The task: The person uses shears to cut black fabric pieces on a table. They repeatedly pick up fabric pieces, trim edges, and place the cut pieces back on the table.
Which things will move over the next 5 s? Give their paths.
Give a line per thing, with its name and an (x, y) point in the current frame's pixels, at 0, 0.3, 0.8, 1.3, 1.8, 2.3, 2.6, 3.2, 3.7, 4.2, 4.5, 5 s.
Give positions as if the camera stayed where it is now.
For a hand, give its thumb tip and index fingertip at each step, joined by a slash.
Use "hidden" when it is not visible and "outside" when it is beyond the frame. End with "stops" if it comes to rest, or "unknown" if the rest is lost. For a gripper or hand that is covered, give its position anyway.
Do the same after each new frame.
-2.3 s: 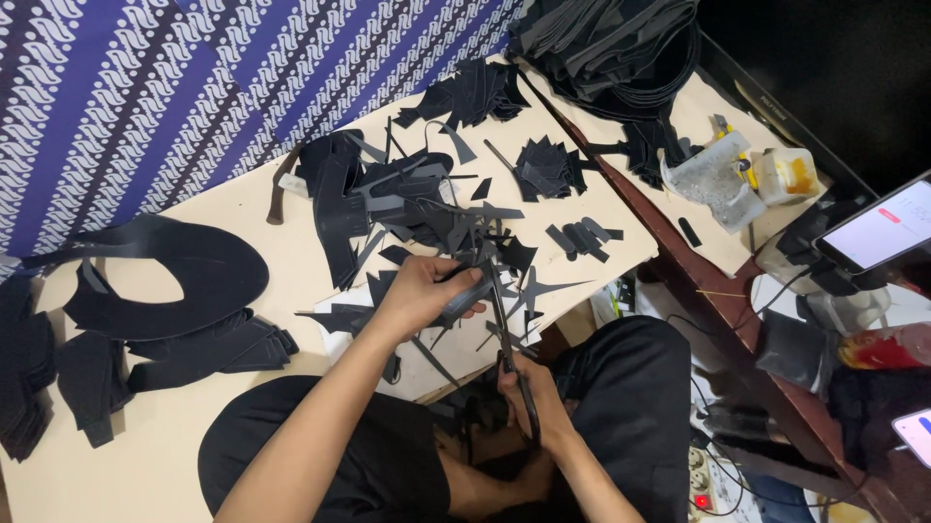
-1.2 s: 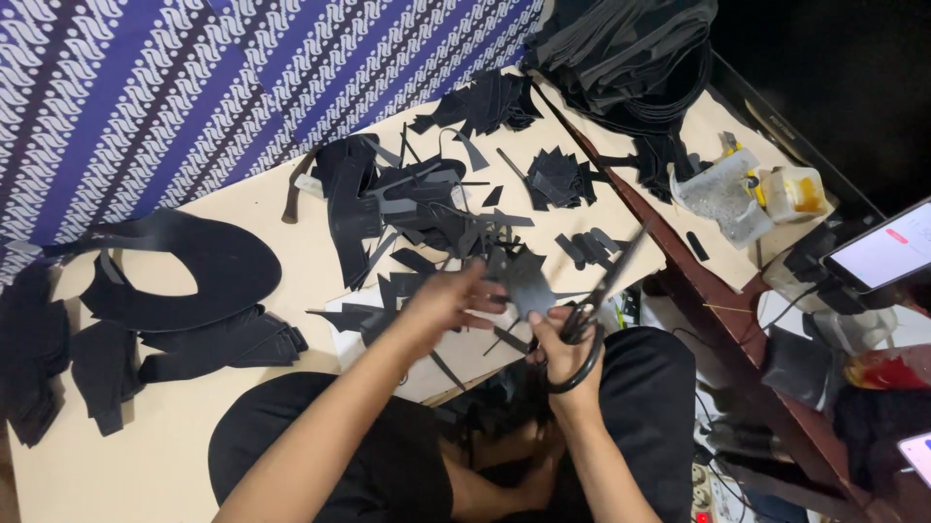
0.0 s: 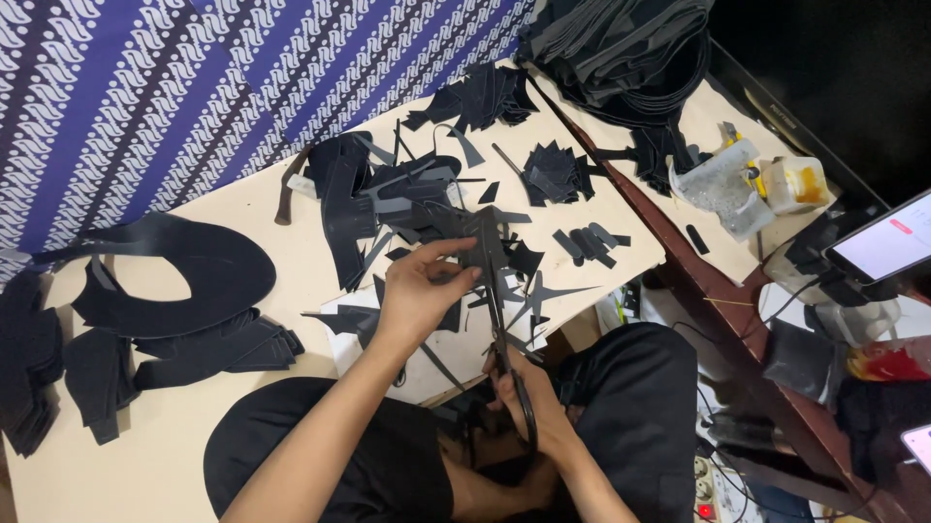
small black fabric piece: (484, 244) (483, 245) (485, 245) (486, 246) (487, 247) (493, 266) (494, 268) (499, 280) (500, 280) (481, 267) (461, 275) (455, 292)
left hand: (476, 270)/(474, 243) (478, 271)/(478, 244) (479, 272)/(479, 244) (481, 272)/(478, 243) (482, 273)/(477, 242) (493, 281)/(489, 250) (494, 281)/(489, 251) (503, 293)/(497, 260) (503, 294)/(498, 262) (469, 273)/(475, 259) (467, 278)/(474, 266) (465, 296)/(460, 295)
right hand: (504, 375)/(483, 376) (508, 377)/(484, 378) (510, 377)/(485, 381) (508, 376)/(502, 393) (504, 373)/(511, 399) (513, 368)/(490, 377) (514, 366)/(501, 386) (511, 361)/(502, 377) (512, 356)/(508, 381) (503, 359)/(499, 376) (509, 388)/(486, 380) (507, 390)/(487, 393)

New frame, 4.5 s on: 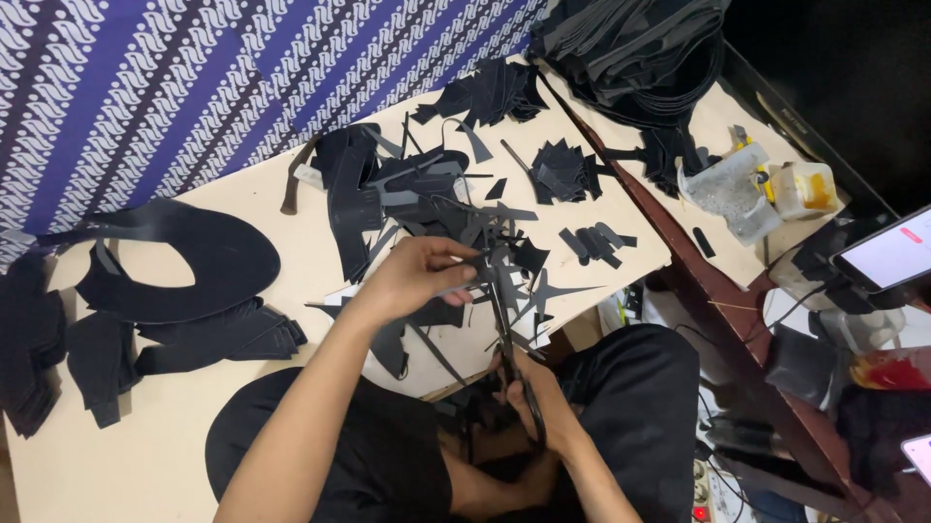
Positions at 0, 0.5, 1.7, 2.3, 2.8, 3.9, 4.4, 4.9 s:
large black shears: (505, 340) (496, 347) (504, 348) (581, 259) (496, 322) (504, 329) stops
small black fabric piece: (468, 270) (462, 287) (470, 281) (504, 263) (471, 233) (476, 236) (485, 253) (488, 255)
left hand: (474, 273)/(482, 261) (472, 291)/(466, 290) (474, 287)/(462, 291) (503, 276)/(498, 250) (478, 262)/(479, 234) (484, 264)/(482, 233) (486, 265)/(485, 238) (491, 269)/(488, 243)
right hand: (514, 385)/(490, 376) (512, 387)/(490, 389) (506, 379)/(513, 404) (523, 266)/(532, 268) (497, 354)/(477, 356) (510, 361)/(502, 380) (517, 363)/(491, 379) (515, 357)/(498, 376)

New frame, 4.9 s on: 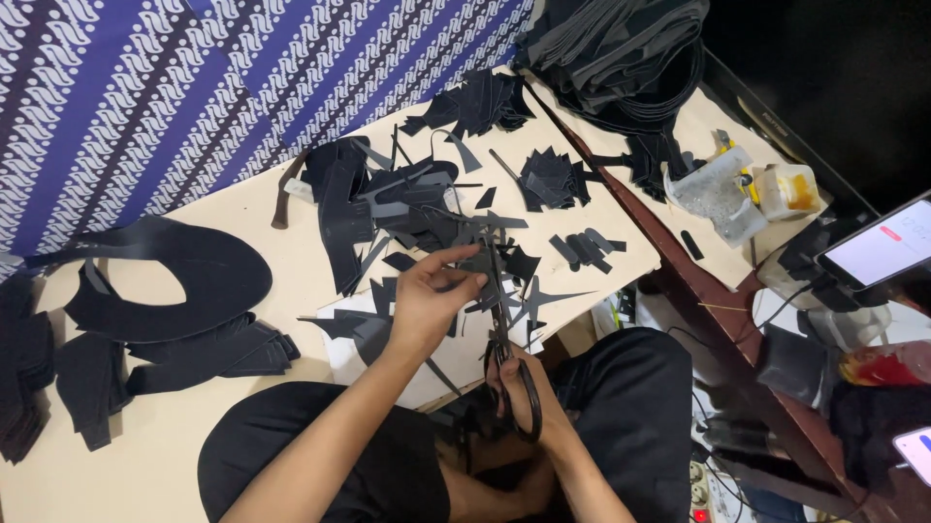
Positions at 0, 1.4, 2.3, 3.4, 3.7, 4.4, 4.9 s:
large black shears: (502, 334) (591, 202) (521, 301) (524, 305) (527, 306) (553, 317) (556, 319)
small black fabric piece: (479, 263) (551, 184) hidden hidden hidden hidden hidden
broad black fabric piece with traced outline: hidden hidden (430, 274) (414, 266) (441, 249) (454, 246) (424, 185)
left hand: (482, 277)/(478, 251) (421, 258)/(413, 251) (445, 323)/(437, 275) (397, 272)/(425, 278) (403, 283)/(440, 254) (433, 243)/(439, 219) (408, 195)/(407, 165)
right hand: (507, 364)/(492, 383) (552, 201)/(572, 211) (508, 336)/(526, 345) (511, 338)/(525, 344) (511, 337)/(526, 343) (526, 337)/(534, 337) (532, 333)/(536, 337)

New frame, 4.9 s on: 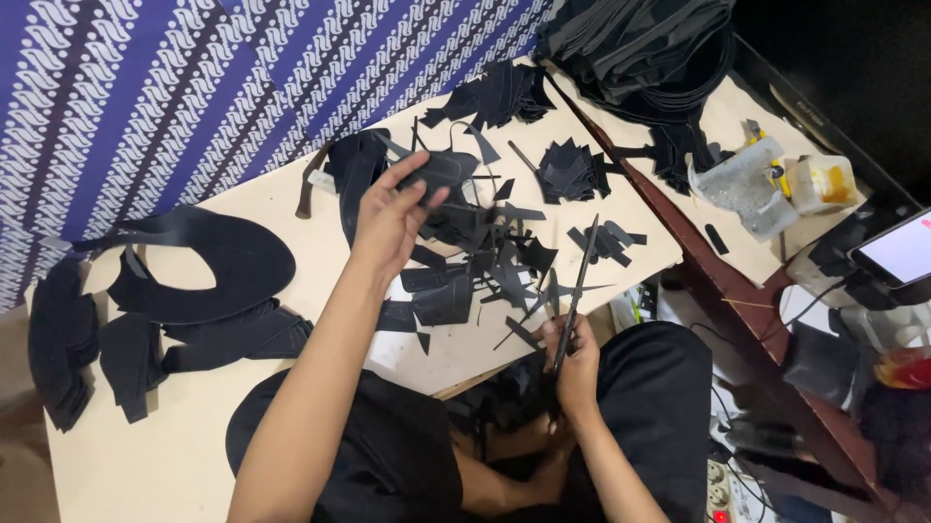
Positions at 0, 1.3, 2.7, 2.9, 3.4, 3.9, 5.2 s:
large black shears: (572, 311) (569, 318) (569, 318) (568, 318) (520, 339) (504, 347) (513, 345)
broad black fabric piece with traced outline: (441, 174) (433, 193) stops
black fabric strip: (442, 296) (460, 283) (445, 278) (434, 269) (460, 241) (483, 248) (480, 276)
left hand: (425, 184)/(425, 154) (477, 310)/(450, 271) (418, 288)/(419, 270) (419, 275)/(422, 265) (447, 251)/(452, 224) (472, 255)/(474, 244) (491, 276)/(487, 269)
right hand: (546, 324)/(551, 329) (547, 329)/(551, 338) (547, 332)/(552, 342) (545, 333)/(550, 341) (507, 380)/(506, 361) (502, 381)/(492, 382) (512, 374)/(515, 396)

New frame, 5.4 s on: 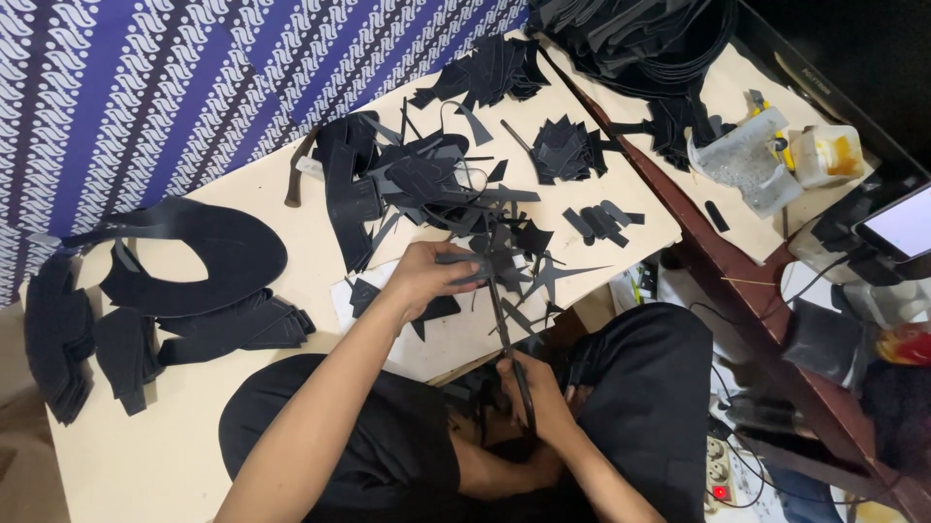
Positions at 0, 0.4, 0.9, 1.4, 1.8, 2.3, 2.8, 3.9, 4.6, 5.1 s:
large black shears: (503, 331) (513, 320) (586, 270) (494, 321) (500, 319) (503, 319) (505, 319) (514, 313) stops
black fabric strip: (468, 267) (460, 312) (529, 273) (471, 221) (486, 234) (488, 237) (488, 237) (497, 260) (492, 276) (488, 276)
left hand: (479, 266)/(476, 262) (467, 327)/(469, 313) (515, 280)/(519, 269) (460, 239)/(460, 220) (478, 253)/(479, 232) (481, 255)/(481, 235) (481, 255)/(481, 233) (500, 275)/(498, 242) (500, 265)/(487, 283) (500, 263)/(492, 276)
right hand: (498, 358)/(506, 389) (502, 350)/(501, 374) (526, 291)/(541, 288) (490, 361)/(479, 356) (502, 359)/(484, 349) (505, 361)/(492, 364) (499, 348)/(504, 366) (514, 338)/(506, 360) (509, 349)/(492, 357) (520, 345)/(500, 362)

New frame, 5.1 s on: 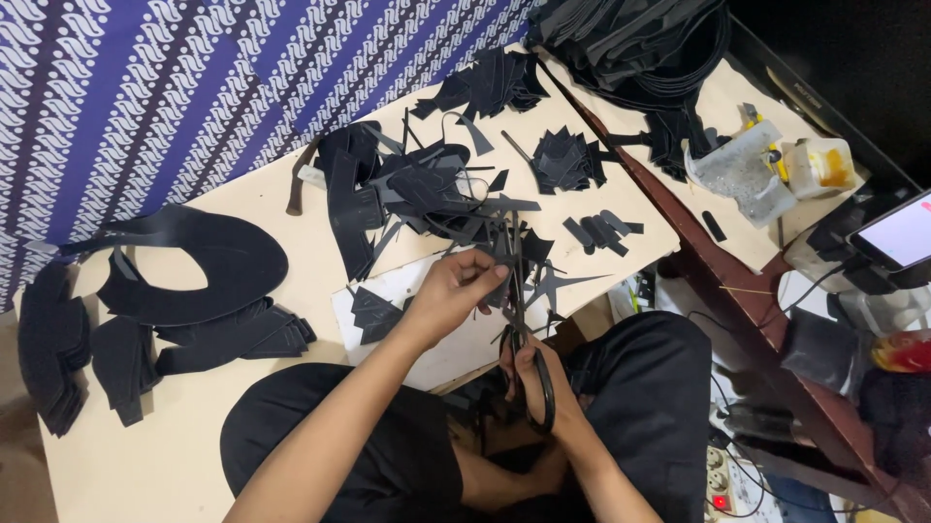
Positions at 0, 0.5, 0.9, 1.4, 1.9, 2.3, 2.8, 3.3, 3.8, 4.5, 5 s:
large black shears: (519, 323) (517, 321) (516, 321) (516, 325) (510, 323) (504, 324) (506, 327) (508, 328) (508, 326) (512, 322) (571, 301)
black fabric strip: (493, 282) (484, 272) (478, 267) (473, 259) (478, 245) (482, 245) (482, 244) (485, 247) (485, 254) (488, 261) (518, 324)
left hand: (505, 269)/(497, 282) (497, 263)/(495, 269) (493, 259)/(493, 267) (489, 254)/(490, 256) (486, 259)/(462, 261) (486, 262)/(481, 256) (483, 260)/(479, 241) (483, 259)/(481, 238) (487, 265)/(487, 240) (488, 266)/(487, 243) (516, 320)/(513, 310)
right hand: (525, 350)/(504, 368) (524, 351)/(510, 378) (525, 351)/(513, 381) (523, 357)/(517, 387) (513, 355)/(501, 381) (503, 352)/(493, 375) (508, 348)/(505, 382) (505, 357)/(509, 384) (504, 352)/(507, 379) (502, 342)/(509, 373) (526, 327)/(543, 321)

